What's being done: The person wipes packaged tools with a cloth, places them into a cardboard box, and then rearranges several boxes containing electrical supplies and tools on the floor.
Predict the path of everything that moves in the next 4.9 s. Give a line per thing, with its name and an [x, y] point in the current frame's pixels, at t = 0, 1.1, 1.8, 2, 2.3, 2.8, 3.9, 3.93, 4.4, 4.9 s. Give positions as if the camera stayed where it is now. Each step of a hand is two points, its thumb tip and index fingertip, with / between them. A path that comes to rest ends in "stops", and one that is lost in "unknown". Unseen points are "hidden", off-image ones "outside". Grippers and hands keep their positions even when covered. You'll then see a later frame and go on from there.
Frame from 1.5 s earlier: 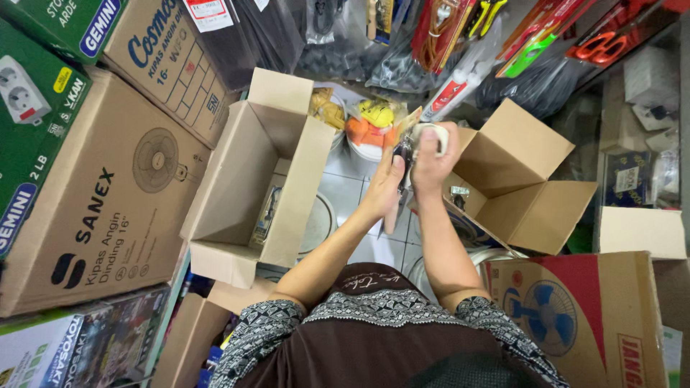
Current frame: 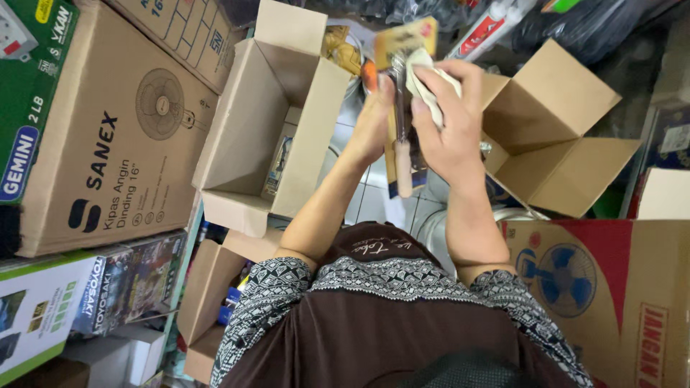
white wiping cloth: [427, 82] [454, 126] [400, 134] [398, 140] [416, 151] [442, 145] [447, 129] [445, 126] [425, 60] outside
yellow soldering iron blister pack: [403, 108] [373, 103] [374, 98] [374, 100] [357, 99] [347, 96] [408, 85] [413, 82] outside outside
left hand: [383, 76]/[419, 72] [337, 60]/[395, 64] [366, 86]/[394, 77] [362, 85]/[395, 87] [315, 74]/[360, 62] [274, 70]/[317, 60] [377, 65]/[422, 64] [381, 62]/[426, 64] [397, 32]/[390, 5] outside
right hand: [427, 100]/[431, 72] [444, 142]/[446, 121] [400, 152]/[394, 133] [401, 146]/[398, 128] [416, 152]/[414, 135] [430, 159]/[432, 142] [440, 127]/[448, 112] [434, 129]/[446, 105] [400, 68]/[423, 21] outside

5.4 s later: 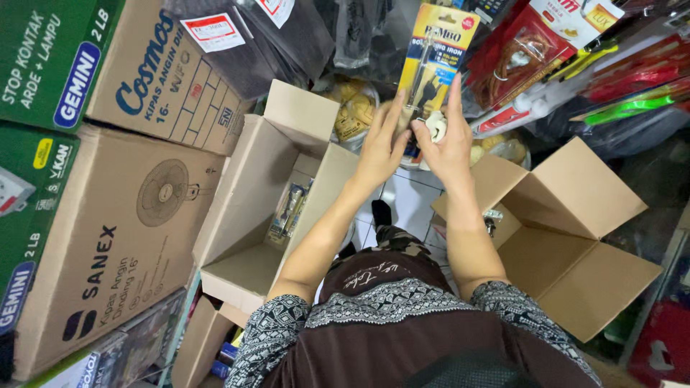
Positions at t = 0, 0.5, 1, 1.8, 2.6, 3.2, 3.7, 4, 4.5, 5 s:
white wiping cloth: [436, 127] [434, 103] [429, 87] [424, 62] [361, 196] [342, 311] [399, 352] [429, 364] [455, 362] [449, 374]
yellow soldering iron blister pack: [433, 75] [432, 50] [428, 40] [424, 11] [476, 37] [476, 37] [476, 37] hidden hidden hidden
left hand: [406, 133]/[401, 90] [405, 111]/[401, 68] [405, 99]/[399, 56] [405, 71]/[398, 29] [367, 206]/[353, 179] [342, 299]/[339, 274] [394, 337]/[393, 309] [422, 354]/[422, 327] [444, 374]/[441, 347] [424, 367]/[423, 357]
right hand: [416, 123]/[461, 75] [415, 99]/[457, 51] [414, 84]/[449, 41] [413, 56]/[441, 20] [372, 203]/[358, 179] [353, 348]/[334, 311] outside/[400, 362] outside/[434, 360] [459, 373]/[476, 364] outside/[462, 358]

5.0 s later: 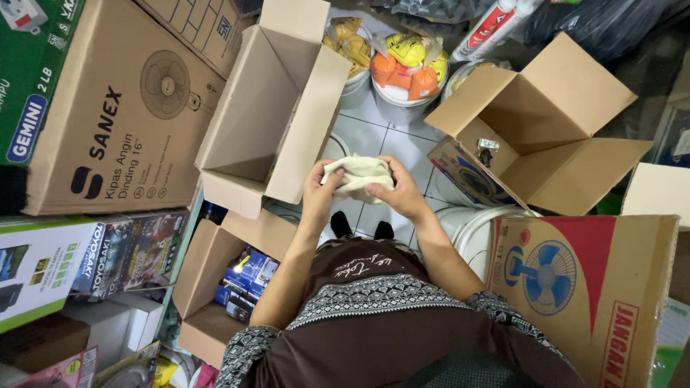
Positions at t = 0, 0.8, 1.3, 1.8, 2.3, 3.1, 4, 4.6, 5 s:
white wiping cloth: [359, 176] [333, 180] [287, 134] [274, 105] [282, 97] [280, 100] [284, 103] [315, 102] [340, 89]
yellow soldering iron blister pack: [248, 100] [248, 100] [248, 100] [248, 100] [259, 144] [263, 134] [260, 77] [289, 70] [350, 31]
left hand: [339, 172]/[340, 166] [335, 203]/[328, 188] [270, 164]/[265, 150] [272, 132]/[265, 120] [265, 146]/[255, 136] [274, 136]/[261, 122] [260, 94]/[224, 69] [276, 104]/[232, 58] [290, 109]/[293, 90]
right hand: [368, 188]/[371, 163] [346, 170]/[322, 171] [282, 134]/[281, 121] [272, 110]/[265, 99] [279, 103]/[273, 95] [277, 107]/[272, 98] [273, 118]/[276, 95] [301, 115]/[298, 95] [339, 75]/[346, 31]

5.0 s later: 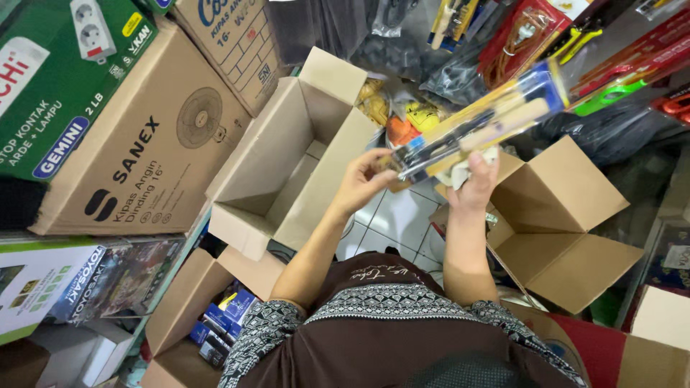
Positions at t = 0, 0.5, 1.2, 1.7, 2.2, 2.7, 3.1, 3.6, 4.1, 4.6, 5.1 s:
white wiping cloth: [464, 170] [413, 171] [463, 140] [410, 144] [410, 156] [411, 157] [412, 159] [434, 183] [444, 194] [421, 192] [409, 179]
yellow soldering iron blister pack: [474, 124] [390, 129] [368, 140] [395, 175] [387, 157] [396, 164] [387, 150] [367, 135] [379, 136] [369, 137] [363, 129]
left hand: [396, 173]/[396, 156] [387, 156]/[365, 97] [341, 144]/[382, 120] [381, 149]/[404, 132] [380, 134]/[402, 135] [389, 144]/[407, 120] [375, 146]/[385, 114] [338, 104]/[373, 102] [335, 93]/[390, 97] [322, 95]/[377, 95] [323, 94]/[359, 96]
right hand: [474, 159]/[482, 125] [427, 145]/[405, 134] [480, 156]/[481, 124] [399, 137]/[405, 137] [405, 153]/[403, 141] [407, 166]/[415, 150] [403, 174]/[413, 153] [426, 190]/[430, 181] [440, 189]/[444, 174] [418, 204]/[420, 191] [410, 218]/[410, 205]

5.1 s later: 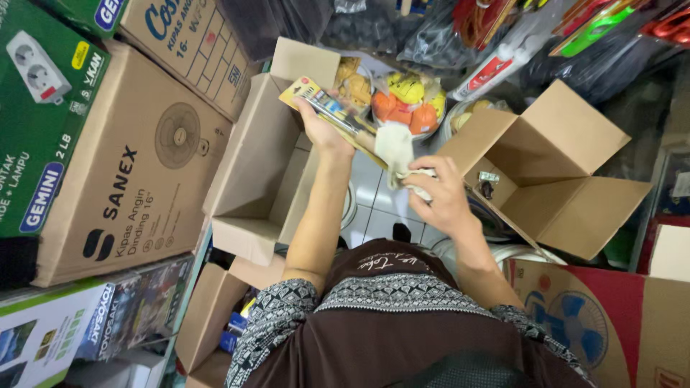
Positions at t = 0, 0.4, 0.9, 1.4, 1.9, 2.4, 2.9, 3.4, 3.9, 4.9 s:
white wiping cloth: [398, 154] [427, 185] [430, 184] [429, 182] [454, 116] [482, 129] [411, 169] [393, 106] [391, 167] [441, 187]
yellow soldering iron blister pack: [340, 121] [352, 117] [383, 138] [419, 131] [421, 158] [416, 150] [391, 133] [400, 183] [374, 122] [345, 117]
left hand: [292, 100]/[327, 91] [286, 98]/[326, 76] [352, 98]/[413, 91] [413, 153]/[413, 133] [423, 180]/[427, 160] [410, 167]/[413, 147] [402, 151]/[375, 116] [381, 149]/[409, 143] [352, 102]/[394, 107] [318, 104]/[354, 98]
right hand: [411, 191]/[406, 179] [433, 188]/[435, 181] [415, 191]/[412, 160] [414, 183]/[416, 164] [440, 125]/[456, 101] [516, 116]/[506, 112] [398, 173]/[399, 143] [384, 129]/[395, 116] [380, 186]/[386, 180] [431, 183]/[442, 181]

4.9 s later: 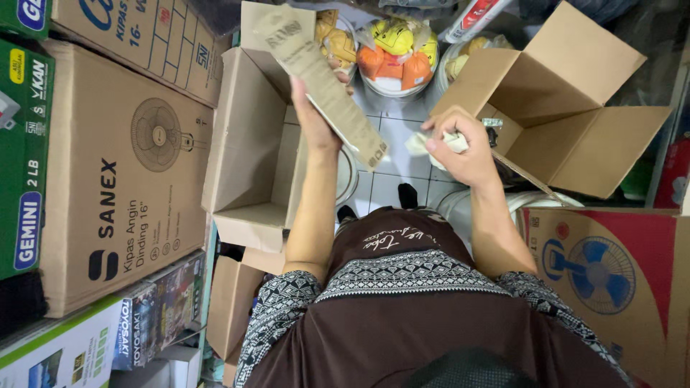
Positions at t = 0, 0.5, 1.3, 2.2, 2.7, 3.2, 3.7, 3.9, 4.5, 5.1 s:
white wiping cloth: [437, 145] [405, 119] [403, 21] outside outside outside outside [369, 18] [418, 119] [424, 194]
yellow soldering iron blister pack: [321, 88] [379, 72] outside outside outside outside outside outside hidden hidden
left hand: [291, 78]/[329, 65] [366, 81]/[358, 59] [376, 9]/outside outside outside outside [333, 15]/outside [354, 47]/[344, 14] [402, 136]/[394, 123] [424, 212]/[415, 200]
right hand: [425, 143]/[436, 139] [388, 123]/[386, 100] [393, 12]/outside outside outside outside outside [360, 12]/outside [420, 136]/[415, 103] [423, 191]/[416, 189]

